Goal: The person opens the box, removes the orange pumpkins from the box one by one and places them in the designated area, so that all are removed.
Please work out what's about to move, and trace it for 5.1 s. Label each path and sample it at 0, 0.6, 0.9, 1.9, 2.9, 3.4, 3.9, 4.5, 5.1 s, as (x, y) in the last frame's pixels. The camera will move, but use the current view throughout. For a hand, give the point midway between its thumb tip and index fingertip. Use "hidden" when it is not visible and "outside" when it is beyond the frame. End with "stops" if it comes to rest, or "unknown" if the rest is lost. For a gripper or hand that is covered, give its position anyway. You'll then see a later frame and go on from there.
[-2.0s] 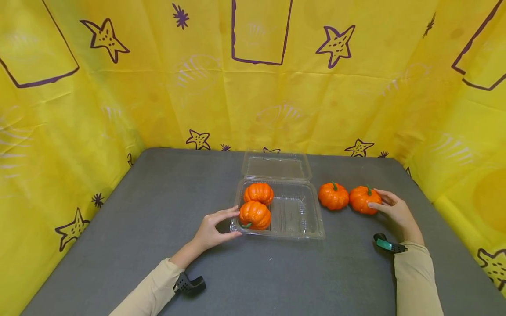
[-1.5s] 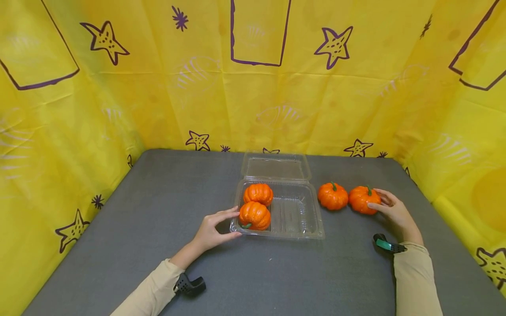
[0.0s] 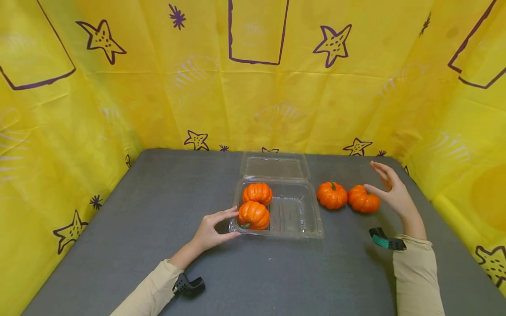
right hand: (371, 174) (355, 170) (335, 172) (269, 204) (257, 215) (254, 219) (257, 219) (258, 217) (259, 216)

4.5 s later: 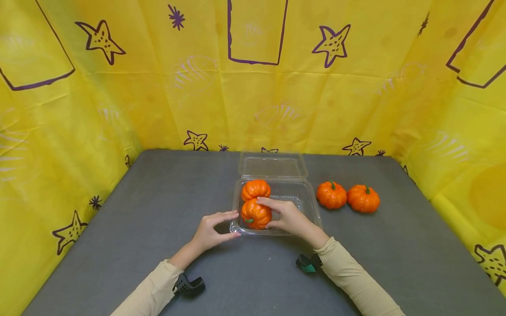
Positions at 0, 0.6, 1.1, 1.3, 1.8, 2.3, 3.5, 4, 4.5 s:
small orange pumpkin: (256, 214) (255, 213) (256, 212) (256, 211) (256, 211) (257, 212) (261, 221) (266, 219) (280, 213)
right hand: (258, 217) (259, 215) (261, 213) (263, 211) (263, 209) (262, 209) (266, 217) (270, 215) (284, 208)

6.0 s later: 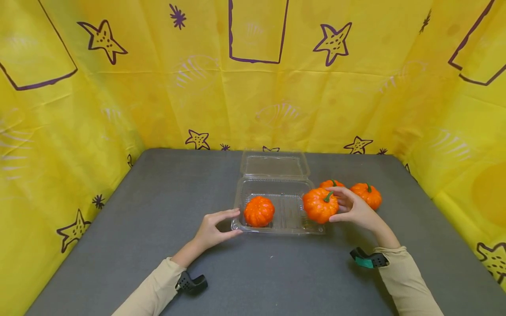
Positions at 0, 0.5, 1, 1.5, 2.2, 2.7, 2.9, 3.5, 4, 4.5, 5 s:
small orange pumpkin: (320, 205) (327, 208) (334, 209) (340, 214) (340, 218) stops
right hand: (327, 205) (337, 211) (344, 211) (348, 216) (347, 219) (347, 220) (347, 220) (352, 203) (355, 188) (342, 189) (318, 187)

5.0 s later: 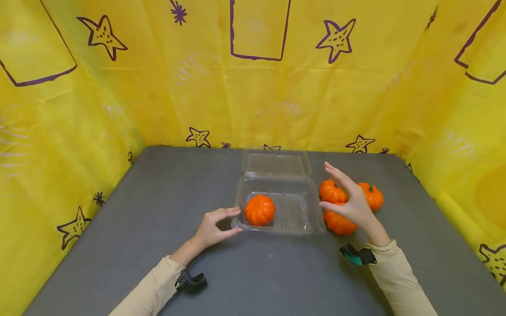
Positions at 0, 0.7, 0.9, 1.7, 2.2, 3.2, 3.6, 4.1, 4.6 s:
right hand: (320, 187) (282, 192) (273, 196) (259, 211) (259, 216) (263, 210) (263, 208) (265, 207) (268, 206)

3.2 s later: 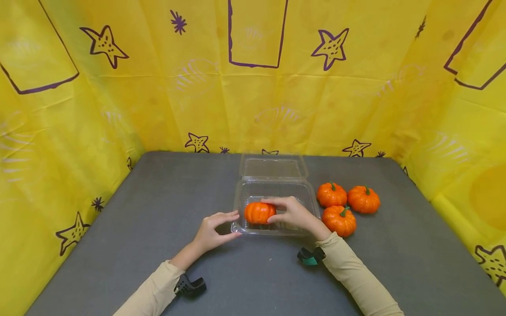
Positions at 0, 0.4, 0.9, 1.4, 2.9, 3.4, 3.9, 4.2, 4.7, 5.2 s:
small orange pumpkin: (260, 213) (261, 212) (262, 209) (265, 209) (285, 207) (316, 207) (342, 205) (346, 207) (365, 208) (375, 214)
right hand: (261, 212) (262, 211) (263, 210) (266, 209) (290, 206) (323, 206) (349, 205) (355, 206) (375, 209) (385, 214)

